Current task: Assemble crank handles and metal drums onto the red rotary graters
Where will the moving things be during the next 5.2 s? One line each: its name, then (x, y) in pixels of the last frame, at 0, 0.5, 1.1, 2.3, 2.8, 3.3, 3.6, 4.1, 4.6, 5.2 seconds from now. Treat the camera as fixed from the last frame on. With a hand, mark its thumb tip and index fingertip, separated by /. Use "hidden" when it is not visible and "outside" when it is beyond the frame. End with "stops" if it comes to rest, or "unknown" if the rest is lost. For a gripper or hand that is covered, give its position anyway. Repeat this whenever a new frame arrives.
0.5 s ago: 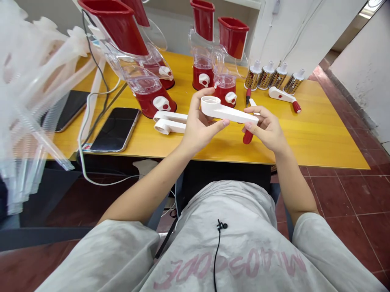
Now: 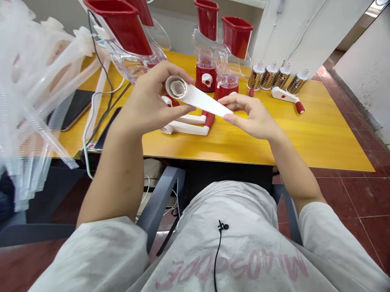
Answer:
white crank handle with red knob: (198, 98) (199, 104) (192, 117) (180, 118) stops
white crank handle with red knob: (189, 118) (189, 118) (197, 134) (186, 126) stops
white crank handle with red knob: (186, 128) (186, 128) (204, 148) (190, 136) stops
white crank handle with red knob: (287, 97) (287, 97) (287, 97) (285, 97) (255, 97) (246, 115) (242, 115) (247, 119) (248, 124) (248, 125)
white plastic handle cover: (258, 108) (258, 108) (258, 108) (258, 108) (258, 108) (258, 108) (269, 120) (279, 100) hidden hidden
left hand: (201, 113)/(189, 83) (194, 127)/(181, 112) (211, 151)/(211, 141) (234, 132)/(235, 118) (253, 109)/(246, 102) (246, 106)/(237, 109) (234, 98)/(237, 109) (242, 107)/(240, 108) (254, 127)/(247, 117) (253, 130)/(250, 116)
right hand: (220, 115)/(217, 107) (213, 113)/(210, 107) (209, 122)/(201, 116) (280, 98)/(282, 90) (249, 109)/(249, 101) (264, 124)/(254, 122) (266, 124)/(253, 116) (270, 109)/(268, 100) (253, 128)/(246, 124) (252, 131)/(246, 127)

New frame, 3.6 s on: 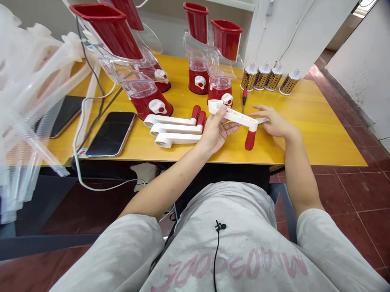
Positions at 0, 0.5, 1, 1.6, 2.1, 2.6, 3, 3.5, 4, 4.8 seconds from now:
white crank handle with red knob: (235, 116) (240, 119) (242, 125) stops
white plastic handle cover: (261, 120) (261, 101) hidden hidden hidden hidden hidden hidden hidden hidden
left hand: (227, 100)/(231, 110) (236, 108)/(234, 110) (248, 128)/(242, 118) (247, 130)/(244, 117) (247, 129)/(241, 116) (247, 127)/(242, 116) (246, 127)/(241, 117) (246, 129)/(241, 118) stops
right hand: (261, 124)/(248, 116) (263, 109)/(261, 100) (246, 128)/(240, 125) (246, 131)/(240, 127) (246, 130)/(240, 126) (246, 130)/(240, 125) (245, 129)/(237, 119) (247, 130)/(236, 124) stops

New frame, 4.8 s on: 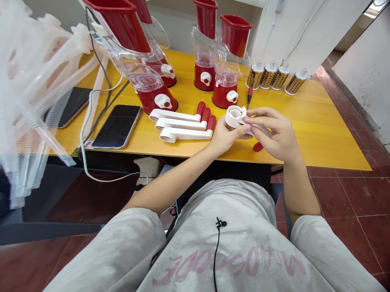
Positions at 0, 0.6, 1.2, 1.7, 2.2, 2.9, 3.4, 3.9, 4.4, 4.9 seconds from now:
white plastic handle cover: (248, 119) (247, 120) (252, 123) (252, 120) (249, 117) (253, 120) (256, 123) (256, 124) (256, 125) (257, 129)
left hand: (251, 128)/(247, 116) (251, 126)/(246, 118) (248, 123)/(243, 115) (247, 120)/(240, 109) (251, 123)/(241, 106) (257, 138)/(246, 114) (258, 143)/(249, 115) (258, 143)/(250, 116) stops

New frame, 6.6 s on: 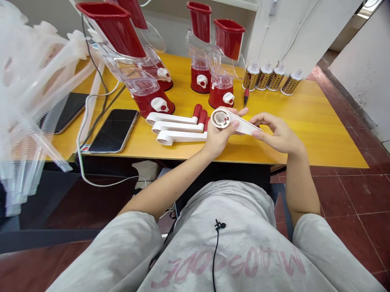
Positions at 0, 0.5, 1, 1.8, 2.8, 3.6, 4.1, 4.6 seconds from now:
white crank handle with red knob: (174, 118) (174, 118) (174, 118) (174, 118) (174, 118) (174, 118) (182, 118) (221, 132)
white crank handle with red knob: (180, 127) (180, 127) (180, 127) (180, 127) (180, 127) (180, 127) (190, 128) (236, 147)
white crank handle with red knob: (185, 137) (185, 137) (185, 137) (185, 137) (185, 137) (185, 137) (192, 136) (237, 158)
white crank handle with red knob: (236, 123) (233, 116) (231, 115) (231, 119) (233, 121) (233, 110) (259, 102) (226, 105)
white plastic handle cover: (243, 123) (239, 116) (237, 114) (237, 119) (238, 120) (238, 109) (263, 101) (231, 104)
left hand: (240, 123)/(235, 113) (239, 121)/(240, 109) (242, 123)/(236, 108) (241, 121)/(237, 113) (243, 131)/(234, 117) (246, 123)/(237, 109) (194, 142)/(196, 120) (234, 159)/(240, 140)
right hand: (251, 135)/(250, 126) (245, 131)/(243, 123) (241, 128)/(241, 122) (238, 126)/(238, 125) (239, 133)/(239, 126) (237, 126)/(241, 123) (262, 109)/(266, 107) (238, 114)/(230, 100)

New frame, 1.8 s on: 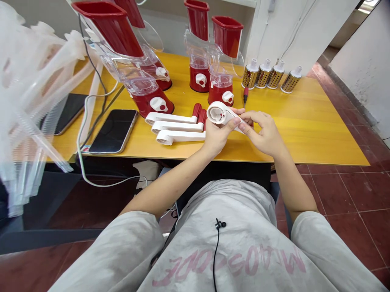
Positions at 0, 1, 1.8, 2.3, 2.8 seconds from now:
white crank handle with red knob: (174, 118) (174, 118) (174, 118) (180, 118) (220, 131)
white crank handle with red knob: (179, 126) (179, 126) (179, 126) (189, 128) (235, 146)
white crank handle with red knob: (184, 136) (184, 136) (184, 136) (191, 136) (237, 157)
white crank handle with red knob: (230, 118) (232, 120) (232, 109) (257, 100) (225, 104)
white plastic handle cover: (236, 118) (236, 119) (237, 108) (262, 99) (229, 103)
left hand: (240, 120)/(236, 112) (241, 129)/(233, 116) (245, 121)/(236, 107) (193, 142)/(195, 120) (233, 158)/(239, 139)
right hand: (237, 125)/(237, 124) (238, 131)/(238, 124) (236, 125)/(240, 122) (261, 107)/(265, 105) (237, 113)/(228, 98)

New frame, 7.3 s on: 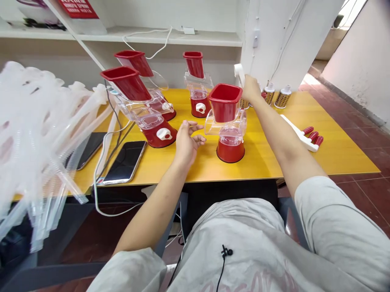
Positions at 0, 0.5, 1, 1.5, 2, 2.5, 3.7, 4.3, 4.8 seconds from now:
white crank handle with red knob: hidden hidden hidden (286, 95) (263, 131) (253, 135) (259, 124) stops
perforated metal grater drum: (244, 101) (225, 103) (202, 104) (170, 107) (195, 119) (218, 123) (220, 124) (220, 124) (225, 125)
left hand: (187, 113)/(193, 124) (182, 116)/(176, 120) (224, 125)/outside (173, 124)/(153, 97) (194, 128)/(185, 106) (206, 123)/(210, 111) (212, 121)/(217, 120) (197, 115)/(213, 119) (214, 130)/(222, 123)

